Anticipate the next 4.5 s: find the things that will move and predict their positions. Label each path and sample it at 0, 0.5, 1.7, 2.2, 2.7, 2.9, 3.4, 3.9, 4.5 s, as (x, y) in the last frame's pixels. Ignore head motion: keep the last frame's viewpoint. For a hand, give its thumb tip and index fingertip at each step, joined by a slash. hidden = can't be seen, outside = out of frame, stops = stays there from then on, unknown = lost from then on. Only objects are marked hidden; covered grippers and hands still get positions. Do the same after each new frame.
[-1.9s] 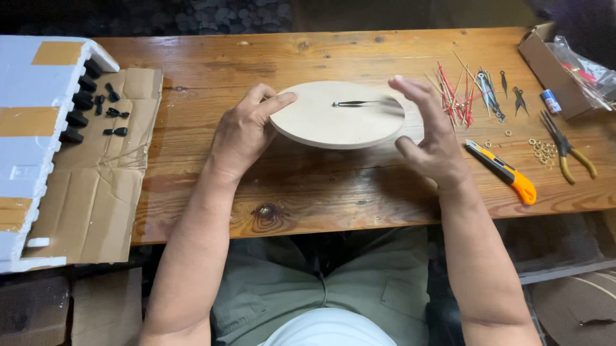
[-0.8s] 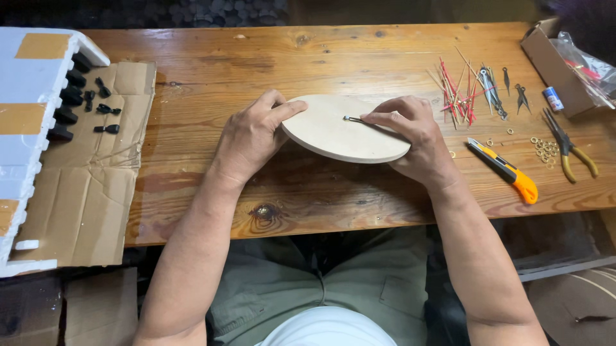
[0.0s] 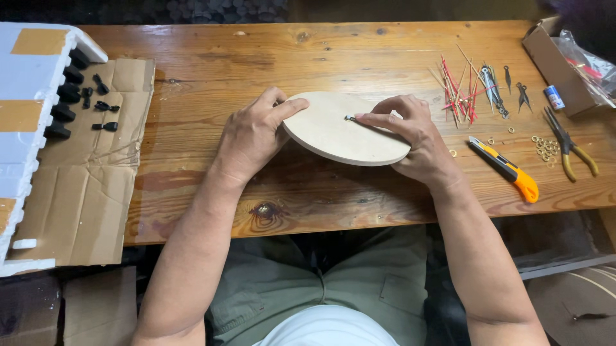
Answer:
left hand: (293, 123)/(305, 108) (292, 123)/(306, 105) (289, 123)/(303, 107) (277, 137)/(299, 112) (276, 136)/(301, 111) (280, 138)/(299, 111) stops
right hand: (379, 147)/(359, 120) (381, 144)/(373, 106) (385, 142)/(380, 107) (404, 154)/(380, 115) (534, 84)/(535, 86) (508, 99)/(515, 104) (495, 98)/(504, 97) (491, 94)/(486, 89) (484, 85)/(496, 80)

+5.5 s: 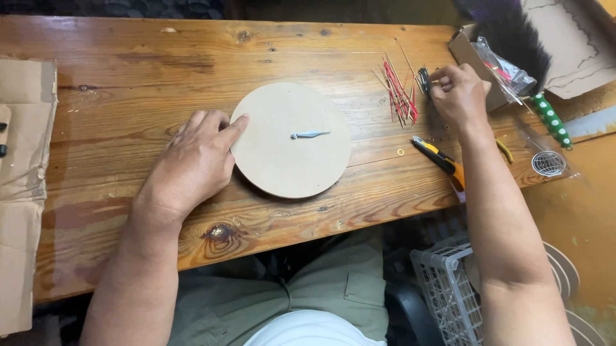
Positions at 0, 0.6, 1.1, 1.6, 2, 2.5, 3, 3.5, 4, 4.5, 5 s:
long black clock hand: hidden hidden hidden hidden hidden hidden hidden (431, 81) (433, 83) (437, 77) (398, 49)
left hand: (225, 153)/(247, 125) (224, 154)/(246, 118) (225, 154)/(245, 128) (225, 154)/(245, 126) (224, 154)/(246, 126) (225, 154)/(245, 128) (225, 155)/(246, 129) (225, 154)/(245, 128) (225, 154)/(244, 132) (224, 154)/(244, 132) (218, 142)/(237, 114)
right hand: (435, 86)/(432, 80) (425, 87)/(410, 80) (426, 91)/(414, 84) (457, 81)/(456, 76) (431, 101)/(439, 96) (435, 97)/(442, 96) (437, 96)/(443, 94) (439, 94)/(443, 92) (443, 93)/(449, 89) (438, 94)/(443, 86) (396, 62)/(399, 64)

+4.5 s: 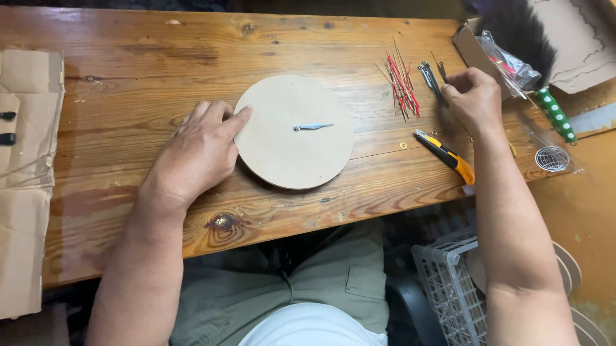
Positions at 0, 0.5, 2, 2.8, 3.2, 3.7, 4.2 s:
long black clock hand: (441, 71) (402, 41) (291, 72) (291, 65) (294, 67) (332, 72) (335, 94)
left hand: (228, 145)/(248, 123) (222, 133)/(241, 105) (283, 64)/(285, 68) (273, 54)/(279, 63) (271, 56)/(284, 70) (317, 101)/(316, 109) (303, 86)/(302, 76)
right hand: (442, 88)/(447, 79) (400, 54)/(403, 56) (307, 85)/(308, 68) (310, 88)/(313, 61) (319, 73)/(320, 62) (354, 44)/(358, 37) (326, 71)/(326, 53)

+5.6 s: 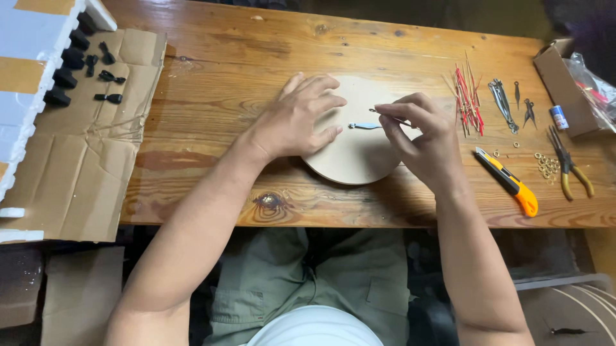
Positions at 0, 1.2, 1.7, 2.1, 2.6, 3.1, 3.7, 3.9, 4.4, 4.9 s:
long black clock hand: (395, 118) (378, 131) (380, 130) (383, 130) hidden hidden (384, 133) stops
left hand: (338, 132)/(342, 108) (347, 131)/(346, 129) (349, 132)/(346, 130) (350, 132)/(343, 131) stops
right hand: (381, 117)/(376, 109) (368, 133)/(366, 127) (366, 130)/(365, 127) (368, 129)/(370, 123) (366, 130)/(370, 126) (367, 127)/(371, 126) (363, 126)/(374, 125) (362, 127)/(373, 125) (368, 124)/(371, 127) (367, 124)/(371, 126)

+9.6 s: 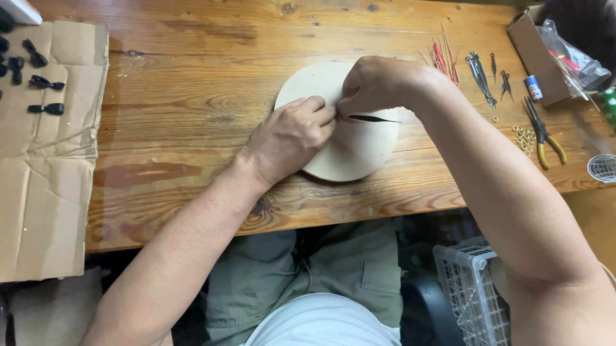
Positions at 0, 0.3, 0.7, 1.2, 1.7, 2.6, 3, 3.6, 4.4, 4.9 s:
short black clock hand: hidden hidden hidden (354, 107) (354, 107) (354, 107) (353, 105) (350, 102) (336, 104) (336, 104)
long black clock hand: (369, 118) (369, 117) (364, 116) (356, 114) (355, 114) (354, 114) (356, 112) (358, 118) (361, 125) (359, 124)
left hand: (321, 121)/(323, 132) (320, 117)/(325, 128) (321, 118)/(323, 129) (330, 116)/(326, 129) (328, 113)/(326, 127) (325, 116)/(324, 129) (325, 117)/(329, 133) (337, 132)/(336, 124) (333, 141)/(331, 131) (335, 127)/(330, 123)
right hand: (344, 107)/(357, 113) (344, 108)/(352, 114) (349, 112)/(346, 114) (347, 118)/(343, 116) (347, 121)/(344, 117) (347, 118)/(344, 121) (350, 116)/(341, 114) (346, 112)/(344, 114) (349, 131)/(348, 121) (356, 123)/(348, 122)

